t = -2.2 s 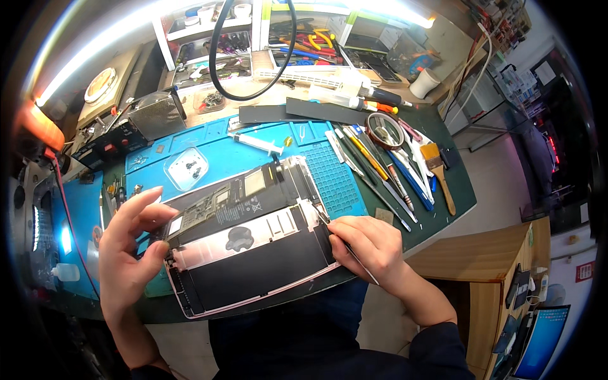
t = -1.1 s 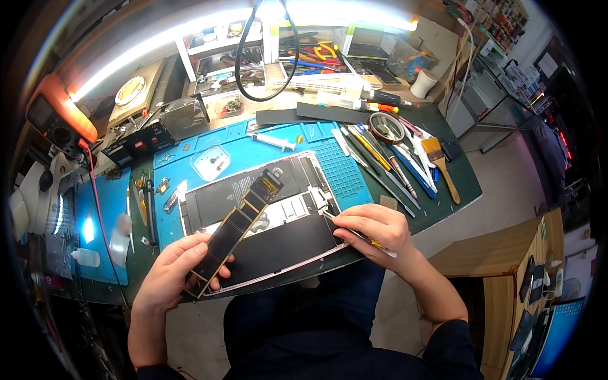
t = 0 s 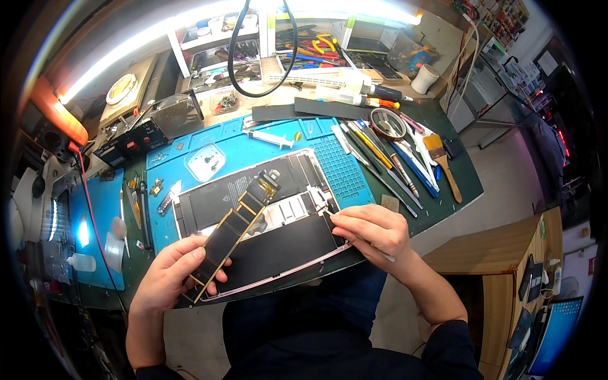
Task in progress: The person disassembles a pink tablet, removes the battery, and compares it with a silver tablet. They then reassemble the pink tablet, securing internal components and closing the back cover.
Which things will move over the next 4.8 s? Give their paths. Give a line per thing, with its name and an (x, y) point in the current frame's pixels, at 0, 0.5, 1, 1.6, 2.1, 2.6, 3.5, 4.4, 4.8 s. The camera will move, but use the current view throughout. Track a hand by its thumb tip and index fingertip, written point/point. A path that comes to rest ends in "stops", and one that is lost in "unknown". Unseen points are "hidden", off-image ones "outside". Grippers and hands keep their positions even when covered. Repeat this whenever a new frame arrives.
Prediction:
long narrow tablet logic board: (231, 233) (230, 233) (232, 233) (232, 233) (233, 238) (273, 277) (318, 276) (375, 212) (388, 221)
pink tablet housing with battery: (258, 220) (260, 222) (258, 222) (258, 220) (258, 220) (258, 220) (258, 220) (251, 224) (208, 305)
metal tweezers with yellow band: (363, 239) (364, 228) (357, 239) (339, 233) (361, 241) (371, 233) hidden (402, 204) (419, 220)
left hand: (199, 248)/(219, 243) (202, 248)/(222, 244) (202, 250)/(222, 246) (203, 250)/(222, 243) (208, 259)/(225, 250) (239, 305)/(256, 287) (311, 318)/(319, 298) (190, 267)/(199, 243) (166, 346)/(166, 312)
right hand: (338, 232)/(336, 218) (335, 218)/(334, 203) (332, 246)/(324, 222) (320, 243)/(316, 214) (331, 237)/(337, 210) (332, 240)/(343, 225) (337, 304)/(328, 283) (378, 198)/(363, 204) (396, 211)/(381, 220)

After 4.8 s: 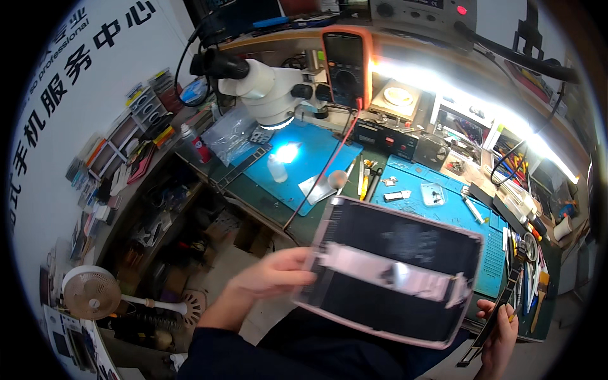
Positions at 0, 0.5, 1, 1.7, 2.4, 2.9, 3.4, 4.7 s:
long narrow tablet logic board: (501, 302) (493, 301) (484, 315) (476, 290) (460, 264) stops
pink tablet housing with battery: (389, 273) (211, 181) (238, 135) (331, 155) (331, 155) hidden hidden hidden
metal tweezers with yellow band: (512, 316) (507, 311) (492, 333) (455, 328) hidden hidden hidden hidden
left hand: (306, 275)/(326, 256) (178, 218)/(184, 205) (235, 142)/(241, 131) (405, 281)/(414, 255) (402, 343)/(415, 329) (388, 352)/(394, 346) (392, 367)/(399, 361) outside/(514, 371)
right hand: (505, 302)/(493, 304) (498, 297)/(484, 300) (482, 321)/(472, 320) (463, 319)/(471, 313) (483, 261)/(496, 264) unknown

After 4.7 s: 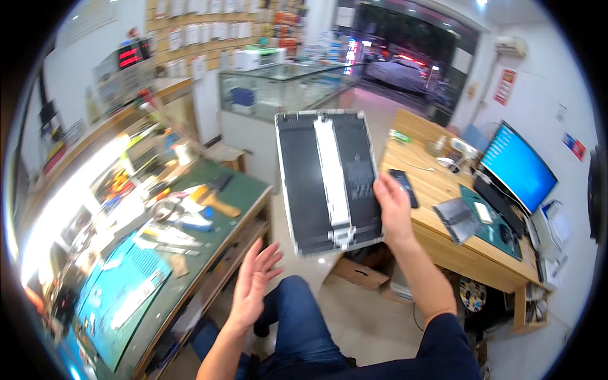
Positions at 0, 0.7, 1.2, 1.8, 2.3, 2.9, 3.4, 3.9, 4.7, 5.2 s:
silver tablet housing with battery: (330, 181) (231, 243) (231, 244) (229, 245) (245, 258) (245, 260) (264, 265) (260, 269) (260, 274) (272, 290)
left hand: (276, 272)/(264, 240) (262, 295)/(237, 260) (265, 295)/(226, 252) (253, 289)/(228, 253) (218, 279)/(228, 272) (249, 286)/(269, 275) (242, 292)/(244, 269) (283, 323)/(250, 260) (277, 324)/(247, 261) (230, 314)/(229, 298)
right hand: (374, 188)/(367, 180) (252, 265)/(233, 276) (249, 265)/(229, 277) (245, 269)/(226, 284) (261, 301)/(267, 240) (229, 344)/(252, 254) (297, 272)/(288, 260) (274, 284)/(261, 297) (276, 286)/(259, 303) (305, 286)/(340, 259)

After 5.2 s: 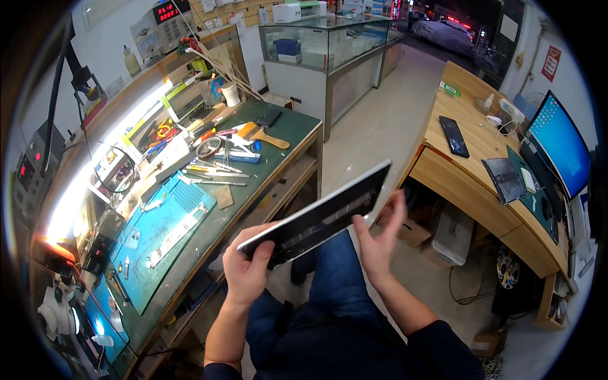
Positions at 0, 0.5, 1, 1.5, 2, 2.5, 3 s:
silver tablet housing with battery: (318, 217) (318, 265) (326, 268) stops
left hand: (271, 240)/(272, 224) (309, 276)/(299, 257) (321, 275)/(312, 269) (322, 277)/(313, 272) (323, 276)/(314, 271) (323, 277)/(314, 271) (320, 279)/(314, 265)
right hand: (352, 220)/(389, 195) (338, 263)/(340, 257) (332, 272)/(338, 261) (333, 274)/(339, 264) (335, 273)/(341, 265) stops

